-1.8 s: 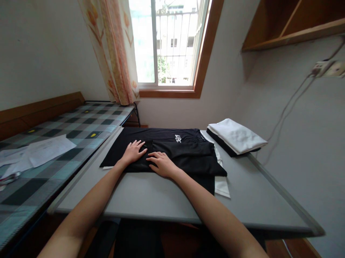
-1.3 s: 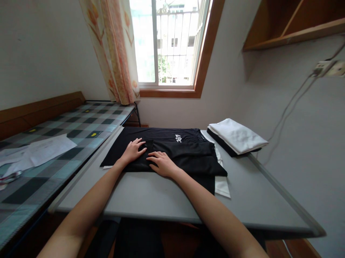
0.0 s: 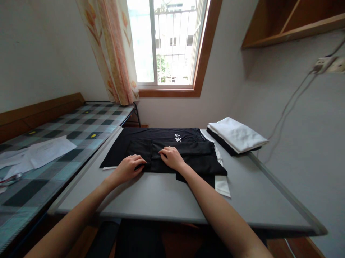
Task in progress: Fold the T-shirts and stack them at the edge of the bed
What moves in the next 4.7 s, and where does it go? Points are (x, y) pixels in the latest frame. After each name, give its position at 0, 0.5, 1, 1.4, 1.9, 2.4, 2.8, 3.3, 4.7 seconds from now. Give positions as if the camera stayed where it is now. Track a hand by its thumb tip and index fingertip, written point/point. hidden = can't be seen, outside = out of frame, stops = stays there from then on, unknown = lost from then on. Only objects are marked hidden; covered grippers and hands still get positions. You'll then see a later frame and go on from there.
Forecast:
left hand: (143, 167)/(146, 166) (145, 165)/(148, 164) (145, 162)/(149, 161) (150, 169)/(152, 169) (132, 172)/(135, 167) (127, 170)/(131, 170) (128, 169)/(131, 170) (128, 169)/(133, 166) (141, 144)/(136, 139)
right hand: (161, 154)/(159, 155) (157, 158)/(153, 157) (155, 163)/(150, 152) (155, 163)/(149, 156) (154, 163)/(150, 157) (150, 151)/(153, 146) (147, 148)/(150, 147) (154, 148)/(155, 146) (155, 150)/(159, 141)

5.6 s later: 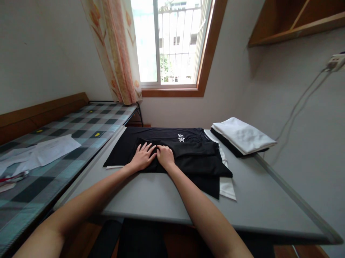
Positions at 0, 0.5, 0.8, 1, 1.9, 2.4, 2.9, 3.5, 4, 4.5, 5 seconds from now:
plain black T-shirt: (179, 158) (179, 158) (179, 158) (179, 157) (178, 157) (178, 158) (179, 158) (178, 157) (183, 158) (174, 156) (171, 155)
left hand: (155, 154)/(156, 147) (150, 150)/(153, 144) (152, 152)/(152, 145) (150, 151)/(151, 144) (162, 160)/(164, 151) (161, 159)/(164, 152) (161, 160)/(164, 152) (161, 160)/(164, 152) (180, 161)/(181, 151) (196, 171)/(196, 155) (165, 152)/(167, 151)
right hand: (158, 150)/(156, 147) (159, 149)/(158, 150) (153, 154)/(154, 148) (150, 162)/(153, 149) (197, 143)/(198, 141) (207, 150)/(215, 154) unknown

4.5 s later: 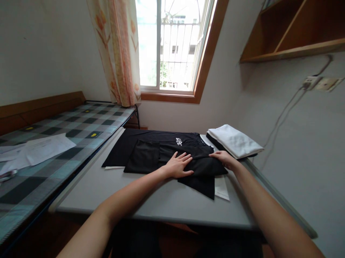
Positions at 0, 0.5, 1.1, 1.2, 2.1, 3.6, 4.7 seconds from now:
plain black T-shirt: (172, 158) (170, 158) (165, 158) (166, 159) (164, 160) (167, 159) (180, 156)
left hand: (193, 173)/(193, 158) (164, 154)/(166, 153) (161, 153)/(161, 153) (164, 156)/(164, 154) (159, 156)/(163, 152) (165, 167)/(166, 152) (167, 168)/(167, 155)
right hand: (207, 155)/(211, 157) (182, 143)/(182, 139) (171, 142)/(172, 145) unknown

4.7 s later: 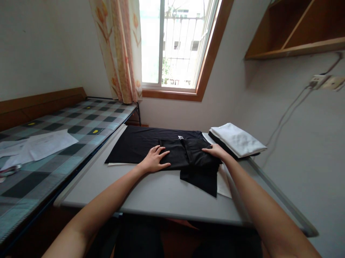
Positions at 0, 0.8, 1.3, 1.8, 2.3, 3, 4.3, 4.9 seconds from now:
plain black T-shirt: (182, 154) (170, 159) (169, 153) (170, 153) (173, 154) (171, 155) (172, 154) (179, 152)
left hand: (169, 165)/(170, 153) (163, 149)/(164, 147) (164, 148)/(160, 153) (162, 150)/(160, 145) (172, 163)/(173, 149) (174, 169)/(169, 147) (164, 139)/(161, 135) (166, 146)/(162, 143)
right hand: (202, 149)/(207, 148) (157, 149)/(159, 145) (175, 164)/(170, 156) (180, 162)/(173, 159) (182, 167)/(179, 164) (176, 157)/(175, 147) (180, 162)/(186, 161) (194, 150)/(197, 148)

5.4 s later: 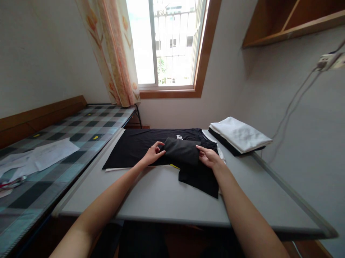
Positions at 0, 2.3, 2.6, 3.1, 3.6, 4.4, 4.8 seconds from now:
plain black T-shirt: (182, 152) hidden (242, 130) stops
black T-shirt with white logo: (161, 139) (161, 139) (161, 139) (164, 147) (164, 141) (162, 140) (159, 140)
white T-shirt: (222, 155) (222, 155) (222, 155) (220, 187) (209, 175) (206, 169) (206, 169)
left hand: (165, 152)/(164, 147) (166, 154)/(166, 154) (160, 149)/(160, 146) (158, 151)/(153, 142) (156, 145)/(152, 137) (137, 143)/(137, 143) (151, 155)/(151, 153)

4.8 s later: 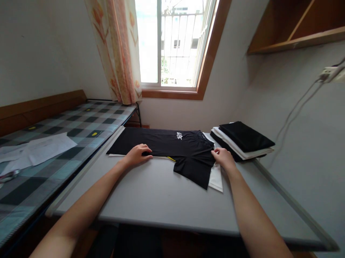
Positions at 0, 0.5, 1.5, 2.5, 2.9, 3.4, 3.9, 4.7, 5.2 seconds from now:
left hand: (152, 156)/(152, 154) (150, 150)/(150, 154) (149, 147)/(148, 149) (150, 154)/(150, 153) (149, 151)/(149, 153) (149, 151)/(147, 153) (146, 150)/(146, 151) (152, 154)/(153, 154) (151, 155)/(153, 154)
right hand: (212, 152)/(212, 155) (212, 154)/(211, 155) (207, 155)/(209, 152) (178, 160)/(176, 161) (177, 160)/(177, 160) (180, 158)/(179, 158) (180, 157)/(180, 158) (176, 160)/(176, 160) (179, 158)/(178, 158)

